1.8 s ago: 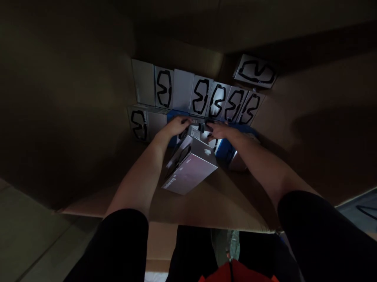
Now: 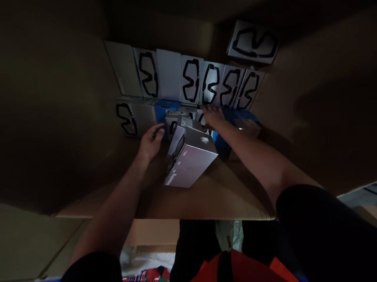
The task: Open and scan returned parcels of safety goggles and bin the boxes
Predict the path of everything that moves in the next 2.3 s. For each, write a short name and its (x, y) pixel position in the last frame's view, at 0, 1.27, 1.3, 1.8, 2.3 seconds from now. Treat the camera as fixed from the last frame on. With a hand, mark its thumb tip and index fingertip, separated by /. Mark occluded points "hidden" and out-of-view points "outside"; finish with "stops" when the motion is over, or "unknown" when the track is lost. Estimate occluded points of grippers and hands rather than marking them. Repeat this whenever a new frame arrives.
silver-grey goggles box: (191, 158) (191, 158) (191, 158) (196, 148) (224, 79)
pinkish-grey goggles box: (246, 135) (244, 140) (245, 140) (254, 85) hidden
left hand: (165, 129)/(165, 125) (232, 166)/(230, 156) (235, 172)/(234, 160) (204, 164)/(186, 140) (245, 82)/(213, 27)
right hand: (204, 126)/(202, 106) (239, 144)/(250, 127) (239, 143)/(251, 126) (248, 80)/(268, 51) unknown

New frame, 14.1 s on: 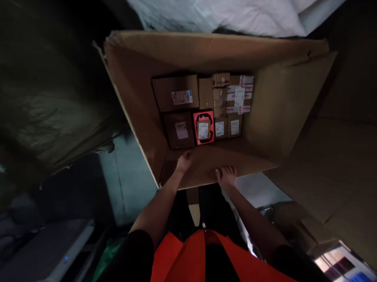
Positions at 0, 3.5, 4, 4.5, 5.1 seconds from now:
bunch of taped parcels: (233, 95) (241, 79) hidden hidden hidden
plain brown cardboard parcel: (206, 92) (203, 94) (163, 100) outside hidden
left hand: (191, 154)/(192, 153) (203, 99)/(197, 99) unknown

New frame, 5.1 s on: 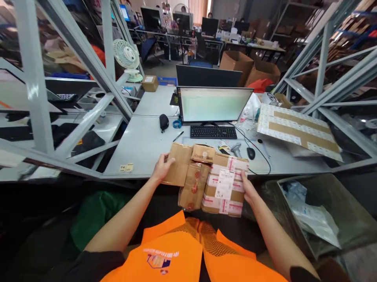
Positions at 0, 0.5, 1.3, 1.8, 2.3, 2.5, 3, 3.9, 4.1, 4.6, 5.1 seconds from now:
bunch of taped parcels: (214, 183) (174, 143) (219, 121) stops
plain brown cardboard parcel: (178, 164) (152, 151) (129, 142) (237, 149) (232, 152) (232, 151) (191, 143) (180, 149) (181, 150) (180, 150) (161, 146)
grey barcode scanner: (237, 150) (237, 150) (237, 150) (238, 142) (240, 130) (242, 124) (233, 146) stops
left hand: (173, 158)/(170, 155) (153, 145)/(147, 146) (143, 143)/(107, 135) (228, 161)/(237, 144) (223, 158)/(236, 153) (222, 159)/(235, 153) (195, 155)/(181, 138) (186, 148)/(169, 142) (185, 148)/(168, 142) (187, 149)/(169, 141) (165, 147)/(143, 137)
right hand: (239, 169)/(232, 173) (198, 140)/(199, 146) (244, 154)/(246, 152) unknown

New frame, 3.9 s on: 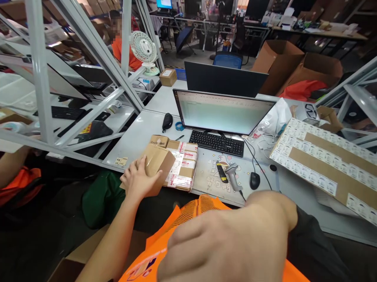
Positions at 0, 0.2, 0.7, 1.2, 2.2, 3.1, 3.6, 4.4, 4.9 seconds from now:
plain brown cardboard parcel: (153, 168) (154, 169) (153, 169) (126, 164) (171, 162) (174, 168) (178, 162) (156, 155) (155, 154)
yellow and black utility knife: (221, 172) (221, 172) (221, 172) (221, 172) (213, 166) (204, 179) (207, 184) (191, 165) (184, 160)
left hand: (160, 169)/(144, 157) (159, 169)/(143, 157) (161, 170)/(145, 157) (129, 167)/(108, 151) (165, 177)/(170, 152) (159, 179)/(156, 154) (162, 178)/(158, 152) (154, 169)/(153, 143) (151, 168)/(149, 143)

